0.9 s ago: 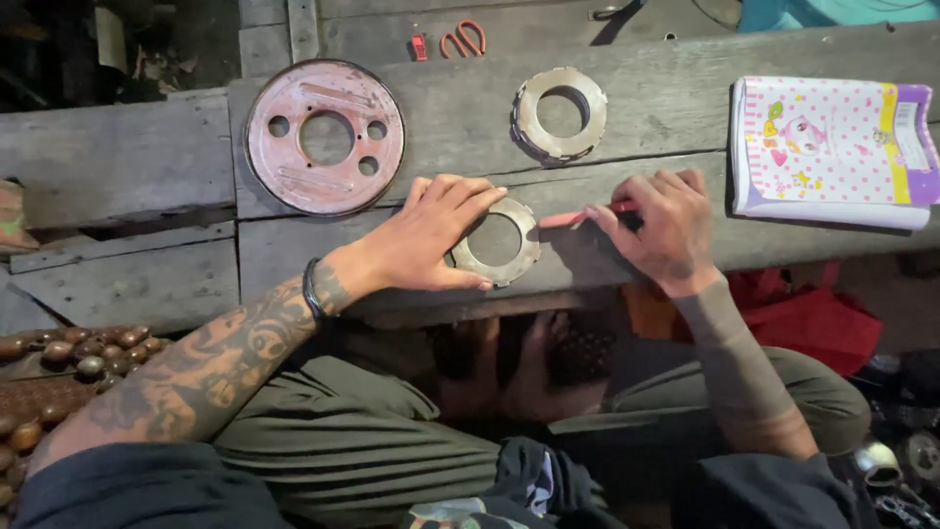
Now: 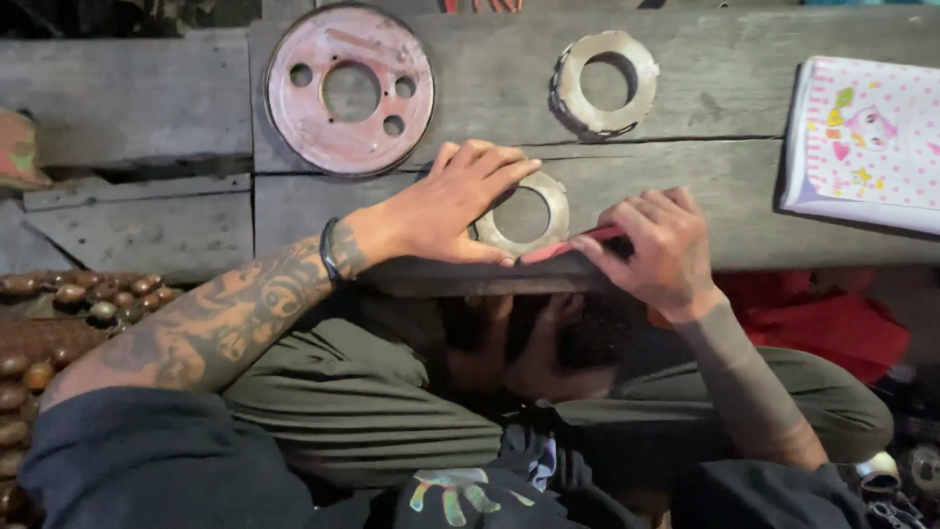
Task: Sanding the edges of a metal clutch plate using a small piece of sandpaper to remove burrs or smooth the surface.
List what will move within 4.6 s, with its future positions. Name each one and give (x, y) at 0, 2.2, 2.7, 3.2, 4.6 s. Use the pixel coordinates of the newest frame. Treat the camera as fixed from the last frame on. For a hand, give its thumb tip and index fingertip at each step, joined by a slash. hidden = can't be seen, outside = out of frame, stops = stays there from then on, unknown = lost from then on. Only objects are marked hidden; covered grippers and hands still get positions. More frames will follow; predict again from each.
silver tabbed clutch plate ring: (521, 215) (509, 207) (522, 210) (556, 211) (542, 212)
slim red sanding stick: (570, 244) hidden hidden (628, 204) (607, 216)
left hand: (509, 272)/(532, 167) (493, 215)/(448, 195) (492, 244)/(486, 187) (525, 248)/(549, 170) (557, 262)/(517, 178)

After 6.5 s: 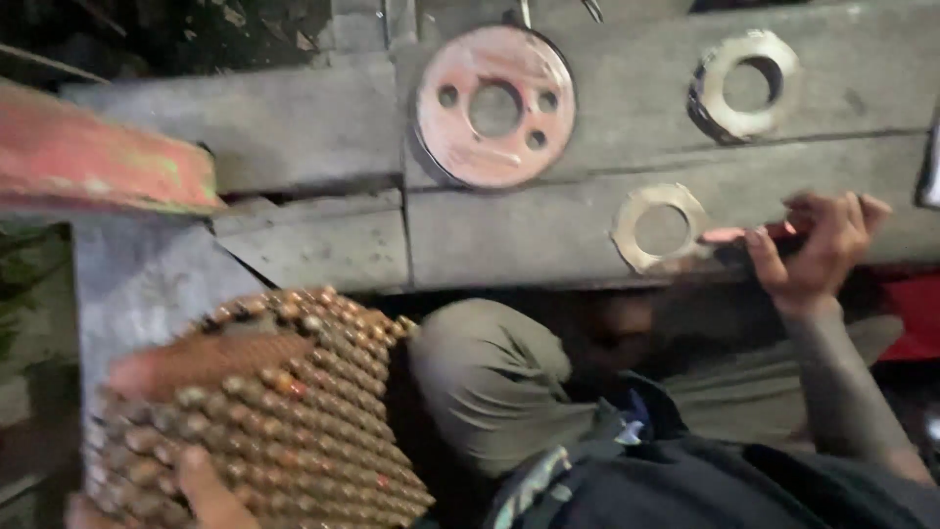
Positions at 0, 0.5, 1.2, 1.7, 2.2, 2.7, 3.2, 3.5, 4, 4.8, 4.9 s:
silver tabbed clutch plate ring: (661, 229) (661, 229) (661, 229) (564, 178) (566, 180) (566, 179) (560, 177) stops
slim red sanding stick: (746, 234) (657, 197) (659, 180) (640, 181) (640, 187) (615, 201) (623, 179) (618, 190) (638, 165) (625, 189) (635, 170)
right hand: (744, 230)/(785, 203) (649, 199)/(685, 179) (646, 185)/(684, 186) (643, 180)/(658, 181) (645, 183)/(665, 184) (625, 188)/(647, 183) (627, 183)/(650, 176) (622, 188)/(643, 175) (636, 177)/(656, 167) (623, 190)/(646, 180) (634, 174)/(655, 171)

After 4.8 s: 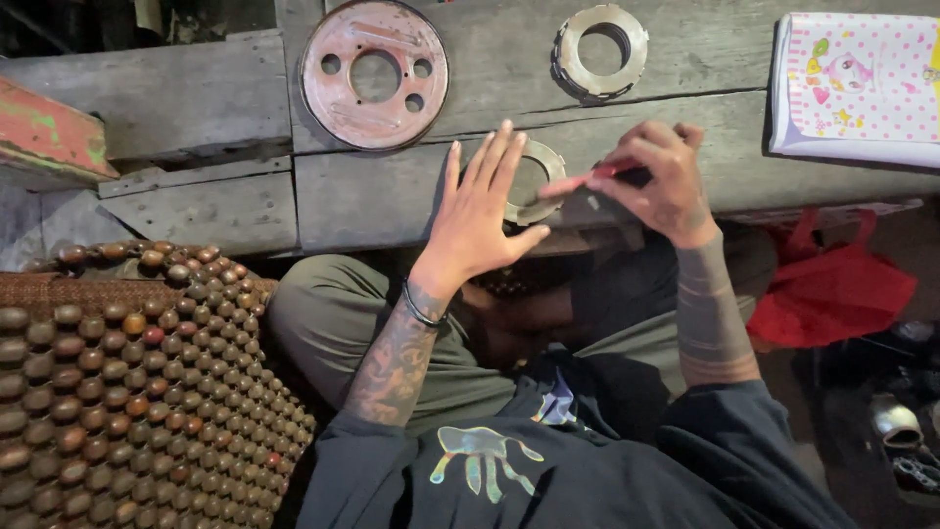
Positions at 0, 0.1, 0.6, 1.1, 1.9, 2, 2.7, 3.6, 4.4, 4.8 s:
slim red sanding stick: (587, 178) (594, 158) (587, 176) (597, 168) (610, 144) (604, 151) (582, 166) (614, 140) (573, 193) (571, 194)
left hand: (540, 232)/(520, 135) (544, 231)/(514, 133) (539, 233)/(521, 133) (513, 210)/(486, 126) (527, 145)/(532, 131) (528, 142)/(533, 128) (527, 138)/(537, 126) (528, 142)/(543, 129) (519, 171)/(517, 129) (520, 152)/(526, 133)
right hand: (586, 179)/(606, 166) (595, 162)/(614, 156) (594, 169)/(608, 164) (599, 168)/(615, 162) (601, 150)/(632, 131) (591, 160)/(624, 139) (580, 172)/(611, 158) (598, 153)/(630, 148) (571, 186)/(607, 176) (570, 186)/(604, 172)

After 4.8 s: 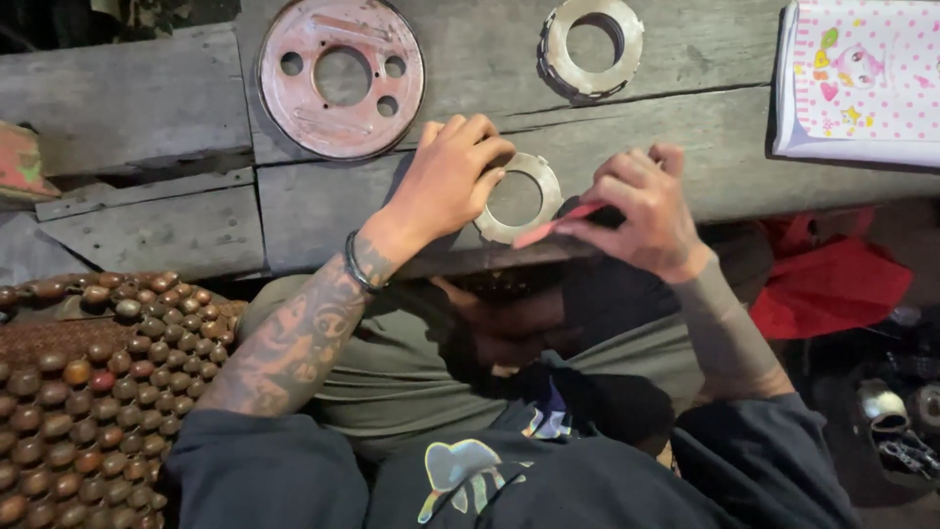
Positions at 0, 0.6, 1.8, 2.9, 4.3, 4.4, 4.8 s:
slim red sanding stick: (560, 223) (580, 197) (599, 159) (586, 192) (568, 220) (598, 176) (594, 189)
left hand: (503, 178)/(509, 158) (517, 172)/(526, 168) (520, 246)/(499, 155) (501, 247)/(512, 161) (497, 240)/(512, 157) (494, 236)/(516, 151) (494, 240)/(515, 161)
right hand: (558, 215)/(594, 200) (575, 198)/(608, 188) (595, 177)/(621, 163) (586, 198)/(613, 180) (568, 215)/(594, 201) (596, 192)/(620, 180) (589, 192)/(616, 179)

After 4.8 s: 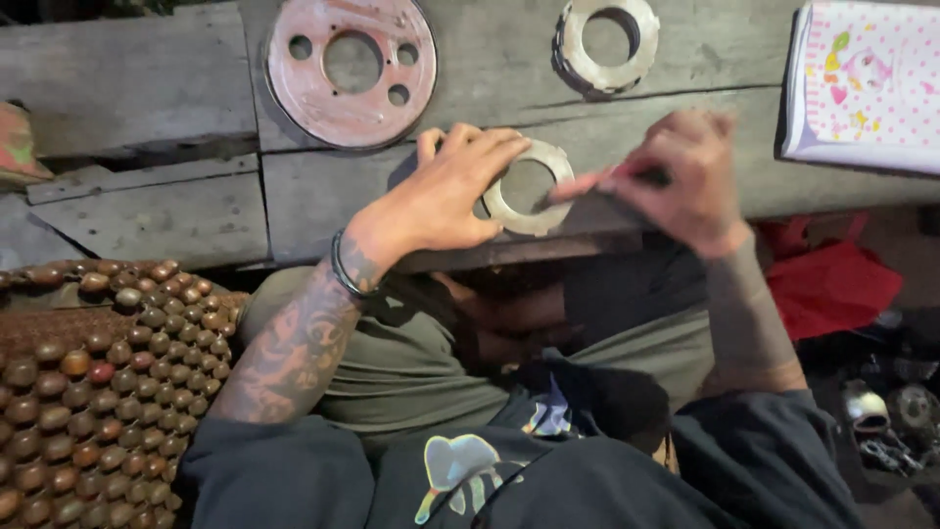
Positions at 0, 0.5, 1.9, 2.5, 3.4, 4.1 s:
slim red sanding stick: (599, 181) (604, 168) (590, 190) (605, 167) (602, 173) (577, 217)
left hand: (494, 231)/(519, 149) (477, 225)/(531, 145) (504, 246)/(519, 127) (499, 242)/(528, 123) (501, 243)/(526, 122) (502, 250)/(523, 125)
right hand: (594, 184)/(623, 172) (603, 175)/(630, 159) (592, 192)/(617, 182) (603, 177)/(630, 167) (594, 189)/(623, 177) (582, 207)/(607, 205)

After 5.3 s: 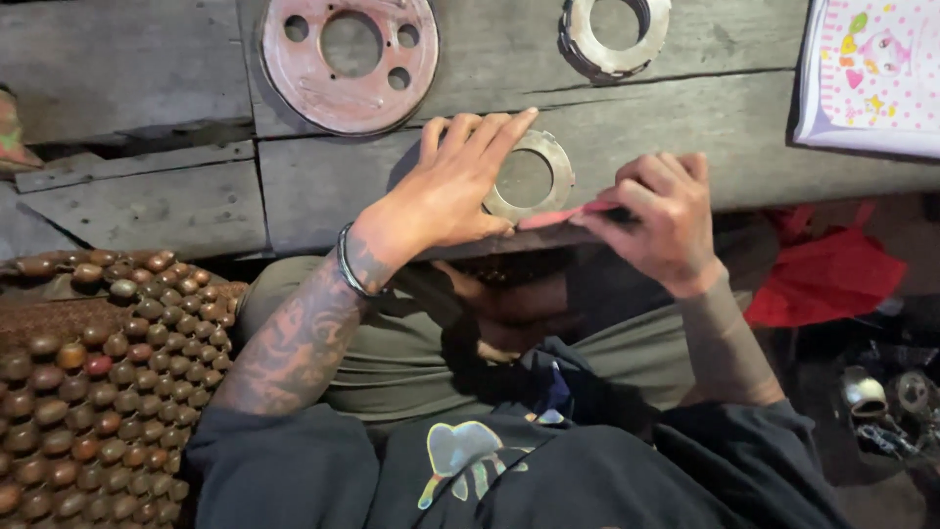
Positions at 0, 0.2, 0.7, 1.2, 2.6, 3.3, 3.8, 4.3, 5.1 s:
slim red sanding stick: (573, 213) (581, 203) (605, 179) (582, 203) (608, 174) (578, 202) (616, 155) (580, 205) (568, 212)
left hand: (506, 237)/(527, 115) (504, 238)/(527, 113) (505, 238)/(528, 114) (507, 236)/(529, 112) (507, 233)/(529, 115) (491, 228)/(535, 118) (489, 221)/(538, 118) (486, 217)/(534, 115) (495, 215)/(535, 119)
right hand: (585, 202)/(608, 201) (587, 196)/(612, 196) (607, 180)/(633, 185) (598, 188)/(623, 190) (600, 178)/(629, 173) (579, 199)/(608, 187) (607, 170)/(637, 171) (589, 196)/(616, 191) (581, 207)/(605, 201)

